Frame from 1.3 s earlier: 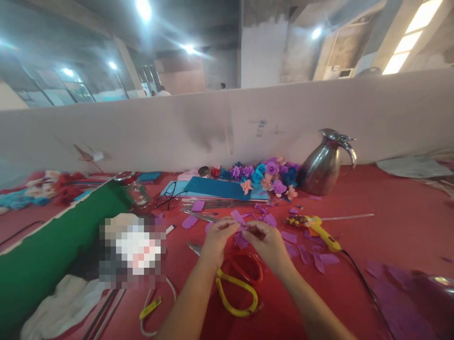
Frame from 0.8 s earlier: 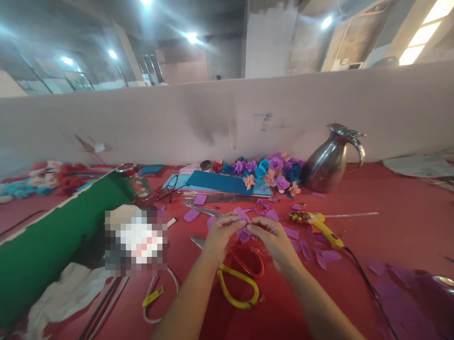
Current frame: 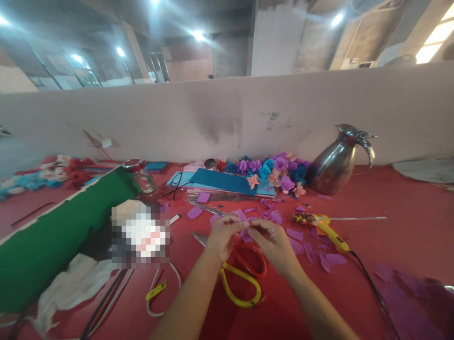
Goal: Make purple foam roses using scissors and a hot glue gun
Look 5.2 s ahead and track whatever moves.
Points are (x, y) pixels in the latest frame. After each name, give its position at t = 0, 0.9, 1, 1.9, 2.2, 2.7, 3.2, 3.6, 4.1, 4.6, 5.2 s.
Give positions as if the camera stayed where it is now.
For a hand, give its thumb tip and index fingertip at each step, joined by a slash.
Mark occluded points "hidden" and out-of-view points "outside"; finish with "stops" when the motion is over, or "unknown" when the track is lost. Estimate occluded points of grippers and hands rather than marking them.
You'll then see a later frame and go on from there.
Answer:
rolled purple foam rose bud: (248, 223) (247, 222) (247, 222) (247, 223) (247, 221) (246, 223) (246, 224) (251, 215) (248, 215) (244, 218) (203, 204)
left hand: (250, 224)/(241, 226) (248, 224)/(243, 224) (248, 224)/(241, 224) (249, 223)/(242, 225) (244, 220)/(243, 216) (248, 224)/(243, 222) (248, 223)/(241, 224) (236, 214)/(235, 215) (238, 213)/(238, 225) (245, 218)/(243, 222) (210, 198)/(209, 202)
right hand: (248, 229)/(243, 230) (248, 229)/(247, 228) (248, 228)/(246, 228) (247, 229)/(243, 235) (249, 227)/(249, 237) (247, 228)/(243, 235) (247, 229)/(243, 232) (254, 224)/(252, 230) (252, 224)/(252, 232) (247, 225)/(246, 232) (247, 233)/(242, 239)

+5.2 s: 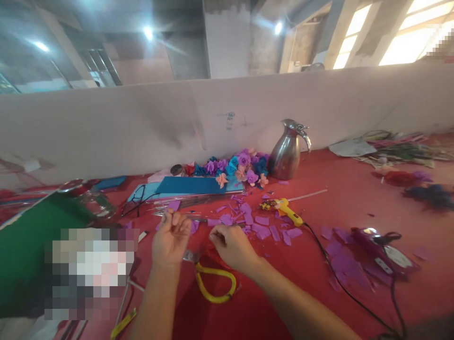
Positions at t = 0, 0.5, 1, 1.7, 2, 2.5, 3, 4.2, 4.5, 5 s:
rolled purple foam rose bud: (165, 216) (188, 206) (180, 211) (191, 212) (193, 215) (197, 216) (191, 218) hidden hidden hidden
purple foam petal: hidden hidden (226, 222) (216, 219) (214, 221) (219, 226) (245, 200) hidden hidden hidden
left hand: (173, 208)/(173, 213) (198, 215)/(194, 217) (195, 217)/(191, 227) (210, 221)/(209, 215) (215, 223)/(212, 223) (216, 223)/(214, 222) (212, 222)/(210, 222) (184, 232)/(182, 230) (185, 235)/(186, 232) (180, 235)/(186, 230)
right hand: (217, 234)/(213, 240) (236, 224)/(231, 219) (234, 231)/(232, 234) (221, 224)/(220, 226) (216, 228)/(217, 225) (219, 226)/(218, 226) (242, 201)/(240, 207) (219, 237)/(213, 239) (210, 236)/(204, 238) (196, 233)/(192, 230)

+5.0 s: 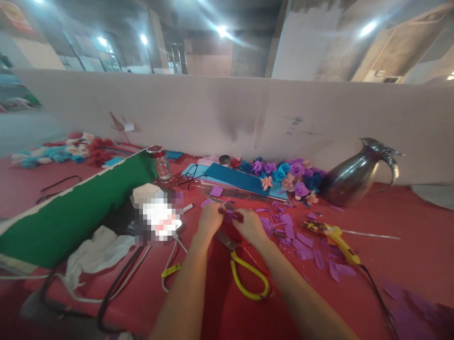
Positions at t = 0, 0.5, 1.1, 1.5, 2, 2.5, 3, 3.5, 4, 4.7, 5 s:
yellow hot glue gun: (335, 236) (335, 236) (336, 232) (355, 226) (408, 265) (375, 321) (362, 311) (364, 308) (367, 299) (369, 237) (367, 243)
broad purple foam petal: (231, 216) (233, 214) (260, 227) (300, 287) (297, 284) (298, 285) (297, 283) (298, 283) (299, 285) (287, 260) (289, 259)
left hand: (221, 216)/(227, 214) (230, 208)/(232, 207) (258, 222)/(254, 220) (301, 275)/(294, 272) (294, 275)/(295, 277) (295, 277)/(295, 276) (296, 280)/(297, 278) (293, 284)/(296, 280) (293, 283)/(295, 278) (286, 257)/(286, 256) (290, 255)/(287, 247)
right hand: (236, 220)/(232, 217) (241, 213)/(239, 220) (342, 243)/(344, 242) (343, 233)/(346, 234) (409, 288)/(399, 270) (363, 339)/outside (351, 327)/outside (353, 323)/outside (356, 311)/outside (357, 232)/(364, 246) (312, 255)/(302, 254)

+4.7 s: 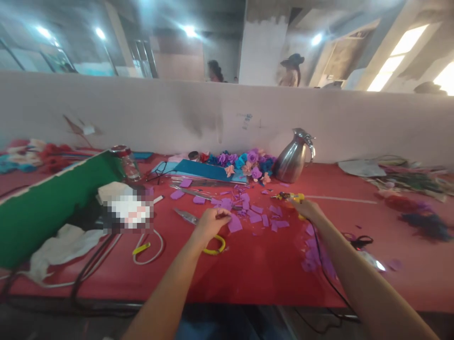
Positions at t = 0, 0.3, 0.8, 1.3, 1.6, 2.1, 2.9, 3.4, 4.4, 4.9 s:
rolled purple foam rose bud: hidden hidden hidden (228, 190) (229, 199) (229, 199) (228, 197) (226, 200) (222, 197) (222, 199)
broad purple foam petal: (234, 223) (236, 222) (235, 197) (237, 191) (235, 194) (234, 194) (234, 194) (235, 196) (223, 188) (223, 190)
left hand: (232, 219)/(233, 219) (233, 217)/(233, 213) (221, 199)/(224, 199) (228, 196)/(225, 198) (231, 200)/(228, 198) (231, 201)/(228, 200) (231, 200)/(229, 200) (229, 198)/(227, 202) (222, 193)/(222, 195) (223, 196)/(221, 196)
right hand: (289, 198)/(295, 207) (249, 214)/(245, 217) (239, 192)/(237, 196) (242, 189)/(241, 192) (240, 189)/(237, 192) (239, 189)/(237, 193) (236, 192)/(235, 194) (236, 194)/(235, 198) (224, 204)/(223, 207) (225, 206)/(222, 208)

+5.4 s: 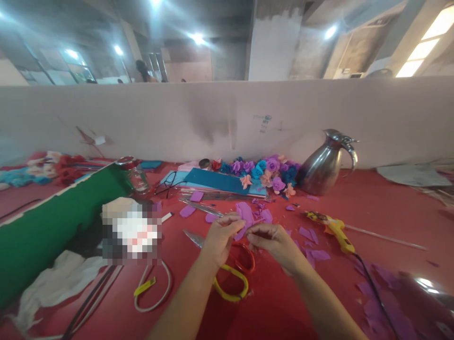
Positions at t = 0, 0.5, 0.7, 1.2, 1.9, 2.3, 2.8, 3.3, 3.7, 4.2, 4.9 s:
rolled purple foam rose bud: (245, 227) (244, 228) (245, 226) (242, 226) (243, 219) (238, 218) (239, 218) (239, 215) (215, 203) hidden hidden
broad purple foam petal: (245, 213) (243, 216) (243, 218) (240, 221) (243, 219) (238, 218) (239, 218) (239, 215) (215, 203) hidden hidden
left hand: (247, 223)/(243, 225) (248, 227)/(243, 227) (247, 227)/(243, 228) (249, 228)/(242, 231) (246, 225)/(246, 230) (244, 225)/(240, 226) (245, 226)/(242, 227) (244, 225)/(244, 227) (216, 213)/(220, 217) (233, 236)/(240, 230) (241, 242)/(248, 238)
right hand: (246, 237)/(246, 242) (246, 239)/(247, 246) (246, 239)/(247, 245) (243, 237)/(245, 247) (242, 233)/(241, 239) (242, 234)/(239, 235) (242, 236)/(238, 236) (241, 236)/(239, 238) (243, 232)/(243, 237) unknown

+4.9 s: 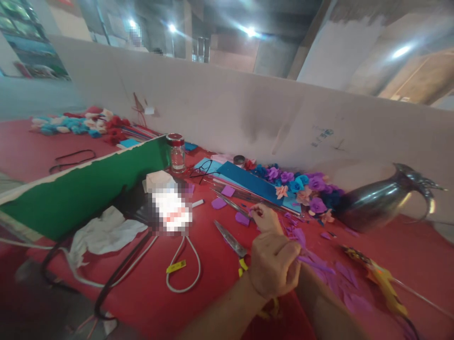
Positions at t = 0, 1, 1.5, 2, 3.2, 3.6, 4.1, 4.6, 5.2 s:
rolled purple foam rose bud: hidden (226, 188) (235, 193) (243, 197) hidden hidden hidden (193, 186) (190, 188)
left hand: (297, 258)/(306, 256) (241, 199)/(238, 195) (248, 209)/(247, 204) (246, 212)/(246, 210) (238, 209)/(241, 206) (237, 210)/(241, 207) (237, 210)/(240, 207) (208, 193)/(208, 188) (208, 194)/(208, 190)
right hand: (253, 212)/(249, 211) (283, 239)/(278, 235) (273, 233)/(267, 230) (286, 241)/(279, 236) (254, 221)/(249, 221) (253, 222)/(248, 220) (252, 221)/(248, 221) (251, 220)/(247, 220) (249, 216)/(244, 217)

